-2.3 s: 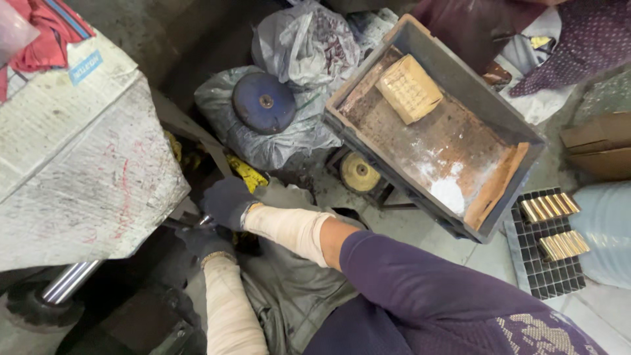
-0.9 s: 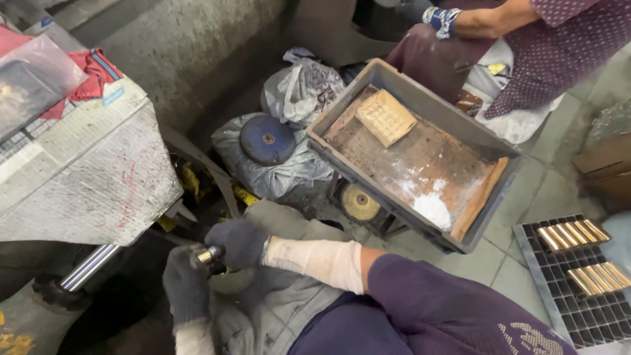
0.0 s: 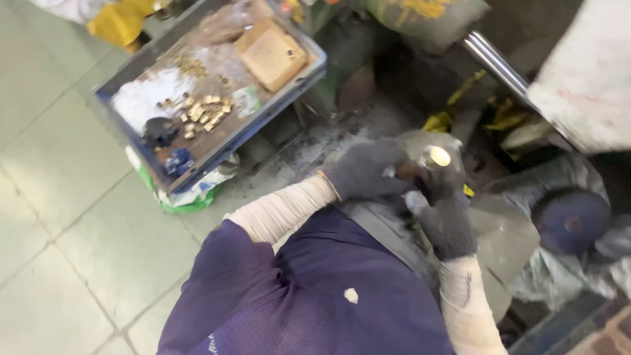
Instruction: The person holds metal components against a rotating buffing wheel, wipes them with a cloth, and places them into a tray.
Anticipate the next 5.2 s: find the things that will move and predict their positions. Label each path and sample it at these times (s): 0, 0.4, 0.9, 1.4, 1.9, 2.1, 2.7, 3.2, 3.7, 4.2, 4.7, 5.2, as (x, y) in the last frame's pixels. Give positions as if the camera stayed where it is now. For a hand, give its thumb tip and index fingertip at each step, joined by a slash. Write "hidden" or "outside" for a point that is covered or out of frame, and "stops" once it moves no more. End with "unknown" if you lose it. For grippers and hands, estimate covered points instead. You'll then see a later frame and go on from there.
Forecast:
wooden-handled mandrel: (412, 169) (259, 55) (265, 59) (263, 40) (440, 160) (537, 264) (522, 270) (512, 274) (447, 225) (445, 223) (442, 187) (439, 186)
small brass cap: (439, 156) (269, 41) (276, 53) (291, 47) stops
small brass cap: hidden hidden hidden hidden hidden hidden hidden hidden hidden hidden (286, 88) (430, 167)
left hand: (403, 177)/(401, 162) (259, 74)/(253, 66) (255, 68)/(248, 60) (263, 43)/(254, 44) (356, 160)/(359, 143) (311, 161)/(315, 144) (295, 172)/(298, 159) (237, 108)/(237, 103) (205, 92)/(207, 86) (215, 89)/(211, 90) (280, 89)/(288, 84) (425, 175)/(437, 161)
right hand: (414, 197)/(441, 145) (407, 158)/(426, 123) (404, 150)/(414, 124) (401, 144)/(403, 125) (416, 159)/(420, 148) (499, 251)/(503, 241) (478, 305)/(480, 297) (493, 259)/(493, 267) (432, 214)/(440, 212) (431, 213)/(441, 212) (423, 187)/(441, 174) (426, 188)/(442, 167)

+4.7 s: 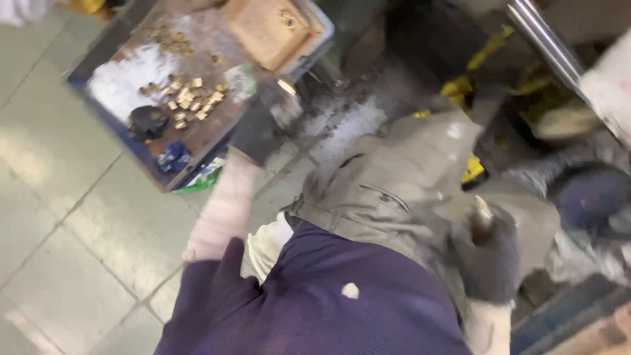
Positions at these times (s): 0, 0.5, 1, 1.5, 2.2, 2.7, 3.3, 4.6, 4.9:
wooden-handled mandrel: (481, 225) (484, 235) (512, 279) (485, 208) (498, 195) (488, 188) (470, 191) stops
small brass cap: (286, 88) (475, 211) (507, 271) (461, 192) (483, 172) (470, 165) (450, 170) stops
left hand: (278, 91)/(288, 82) (468, 223)/(483, 202) (508, 297)/(526, 279) (479, 221)/(497, 200) (492, 209)/(503, 185) (474, 205)/(484, 187) (465, 204)/(475, 181) stops
right hand: (458, 223)/(481, 205) (467, 236)/(490, 212) (470, 276)/(569, 258) (571, 301)/(599, 293) (569, 335)/(579, 323) outside (540, 147)/(536, 156) (623, 214)/outside outside

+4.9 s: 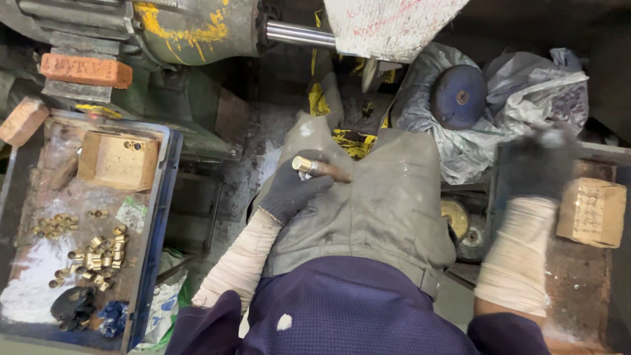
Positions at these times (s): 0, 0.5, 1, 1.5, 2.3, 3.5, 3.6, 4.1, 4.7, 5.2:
wooden-handled mandrel: (327, 171) (328, 163) (402, 161) (440, 121) (387, 107) (387, 107) (389, 109) (391, 106) (384, 106) (381, 108)
small brass cap: (302, 165) (304, 159) (404, 155) (432, 115) (377, 105) (378, 106) (380, 108) (382, 104) (375, 105) (372, 107)
left hand: (328, 184)/(326, 160) (330, 181)/(327, 159) (405, 176)/(399, 151) (349, 121)/(343, 107) (363, 98)/(370, 110) (373, 111)/(366, 109) (366, 97)/(373, 112) (358, 95)/(370, 105) (359, 97)/(379, 113) (356, 99)/(374, 114)
right hand: (538, 134)/(541, 133) (426, 75)/(426, 72) (379, 179)/(400, 135) (426, 122)/(435, 105) (393, 104)/(393, 102) (387, 102)/(390, 103) (391, 105)/(392, 107) (380, 115)/(381, 108) (387, 101)/(387, 102) (388, 103)/(389, 103)

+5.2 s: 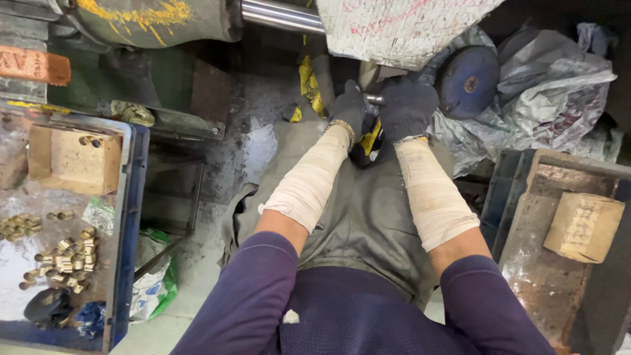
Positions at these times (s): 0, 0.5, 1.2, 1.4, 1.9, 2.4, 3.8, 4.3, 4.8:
left hand: (351, 85)/(371, 105) (353, 82)/(375, 99) (356, 79)/(381, 101) (355, 80)/(378, 96) (356, 78)/(382, 96) (366, 77)/(379, 85) (351, 79)/(375, 85) (345, 79)/(373, 85) (350, 81)/(374, 94)

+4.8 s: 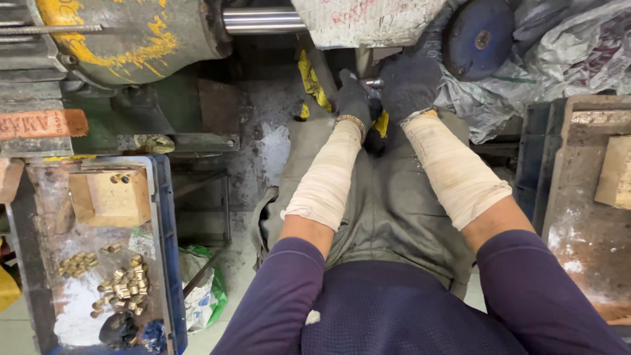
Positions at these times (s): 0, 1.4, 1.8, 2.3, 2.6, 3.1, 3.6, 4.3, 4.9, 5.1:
wooden-handled mandrel: (381, 84) (380, 91) (360, 218) (361, 229) (380, 114) (383, 78) stops
small brass cap: (370, 83) (372, 83) (361, 182) (360, 192) (369, 100) (371, 77) (375, 84) stops
left hand: (345, 70)/(373, 78) (361, 55)/(376, 83) (378, 141)/(394, 151) (378, 116)/(398, 133) (357, 66)/(375, 86) (348, 67)/(384, 80) (350, 70)/(380, 81) (347, 67)/(383, 79) (348, 67)/(378, 76) (349, 66)/(385, 79)
right hand: (388, 75)/(391, 74) (374, 103)/(379, 94) (342, 221)/(329, 214) (344, 234)/(339, 206) (368, 134)/(377, 123) (387, 77)/(389, 76) stops

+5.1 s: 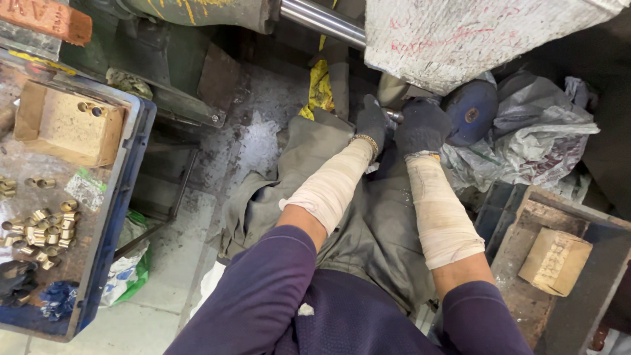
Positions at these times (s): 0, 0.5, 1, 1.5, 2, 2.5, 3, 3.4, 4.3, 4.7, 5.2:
wooden-handled mandrel: (399, 117) (397, 118) (396, 118) (397, 119) (397, 119) (398, 121) (400, 120) (399, 131) (395, 337) (391, 221) (399, 121)
small brass cap: (390, 114) (388, 115) (387, 114) (388, 115) (387, 115) (389, 117) (392, 115) (396, 122) (417, 303) (392, 201) (390, 116)
left hand: (369, 93)/(397, 117) (368, 96)/(396, 117) (367, 95)/(396, 113) (366, 98)/(392, 115) (365, 97)/(394, 116) (366, 99)/(394, 116) (369, 95)/(395, 116) (389, 87)/(391, 113) (397, 190)/(429, 178) (396, 159)/(396, 152) (372, 93)/(395, 120)
right hand: (404, 119)/(407, 116) (407, 118)/(407, 118) (408, 116)/(408, 115) (407, 120)/(408, 120) (406, 120)/(408, 119) (406, 118)/(408, 117) (413, 117)/(413, 118) (394, 138)/(404, 136) (372, 350)/(355, 311) (370, 234)/(360, 214) (407, 121)/(409, 122)

